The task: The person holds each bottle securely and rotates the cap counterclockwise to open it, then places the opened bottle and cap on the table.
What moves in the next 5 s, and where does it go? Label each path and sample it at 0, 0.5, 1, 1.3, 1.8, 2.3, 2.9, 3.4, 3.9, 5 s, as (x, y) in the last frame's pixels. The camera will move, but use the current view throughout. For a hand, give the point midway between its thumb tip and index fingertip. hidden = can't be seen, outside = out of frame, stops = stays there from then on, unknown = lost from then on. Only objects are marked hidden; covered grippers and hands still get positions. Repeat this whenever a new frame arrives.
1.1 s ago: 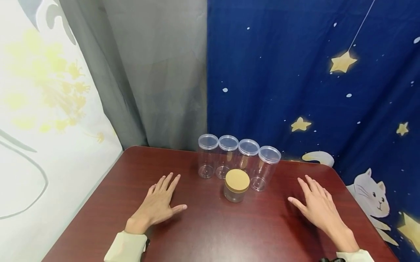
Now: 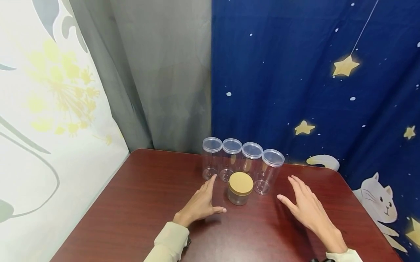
short clear plastic jar: (238, 196) (238, 196) (238, 196) (239, 196) (239, 195) (239, 194) (238, 190) (235, 183) stops
gold screw lid: (241, 183) (241, 183) (241, 183) (241, 183) (241, 183) (242, 183) (242, 181) (241, 175) stops
left hand: (217, 192) (226, 189) (228, 192) (231, 191) (234, 191) (233, 188) (235, 187) (232, 180) stops
right hand: (281, 187) (272, 185) (267, 184) (264, 183) (256, 184) (251, 183) (247, 181) (243, 175) (241, 173) (235, 175)

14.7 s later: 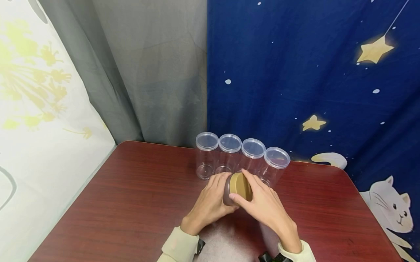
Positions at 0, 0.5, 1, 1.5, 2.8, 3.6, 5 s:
gold screw lid: (241, 187) (240, 188) (242, 188) (261, 184) (285, 195) stops
left hand: (231, 191) (230, 191) (230, 192) (229, 193) (227, 196) (224, 195) (214, 185)
right hand: (233, 182) (232, 183) (234, 184) (255, 182) (278, 189) stops

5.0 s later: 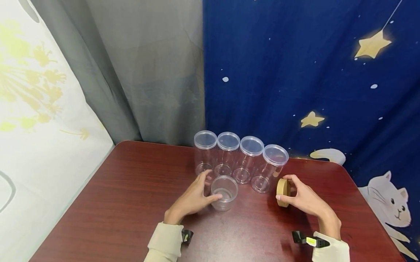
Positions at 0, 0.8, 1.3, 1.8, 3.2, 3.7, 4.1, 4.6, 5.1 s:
tall clear plastic jar: (205, 158) (205, 158) (205, 158) (204, 159) (201, 161) (198, 163) (199, 165) (200, 166) (202, 166)
translucent plastic screw lid: (205, 139) (205, 139) (205, 139) (205, 140) (200, 141) (197, 143) (199, 144) (200, 145) (206, 146)
left hand: (213, 184) (196, 169) (194, 161) (198, 157) (197, 156) (194, 159) (196, 160) (198, 161) (200, 161)
right hand: (277, 188) (280, 189) (279, 189) (279, 191) (280, 200) (280, 201) (280, 200) (285, 193) (294, 178)

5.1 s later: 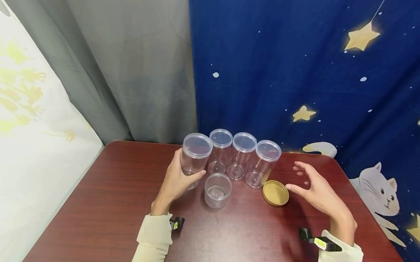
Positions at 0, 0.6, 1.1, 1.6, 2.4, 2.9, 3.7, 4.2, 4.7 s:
tall clear plastic jar: (194, 165) (202, 169) (210, 173) (216, 179) (215, 183) stops
translucent plastic screw lid: (198, 145) (213, 153) (224, 161) (231, 168) (228, 174) stops
left hand: (192, 160) (201, 168) (207, 175) (213, 180) (213, 186) stops
right hand: (287, 174) (274, 167) (272, 166) (253, 168) (224, 178) (222, 175) (220, 177) (220, 177) (223, 175)

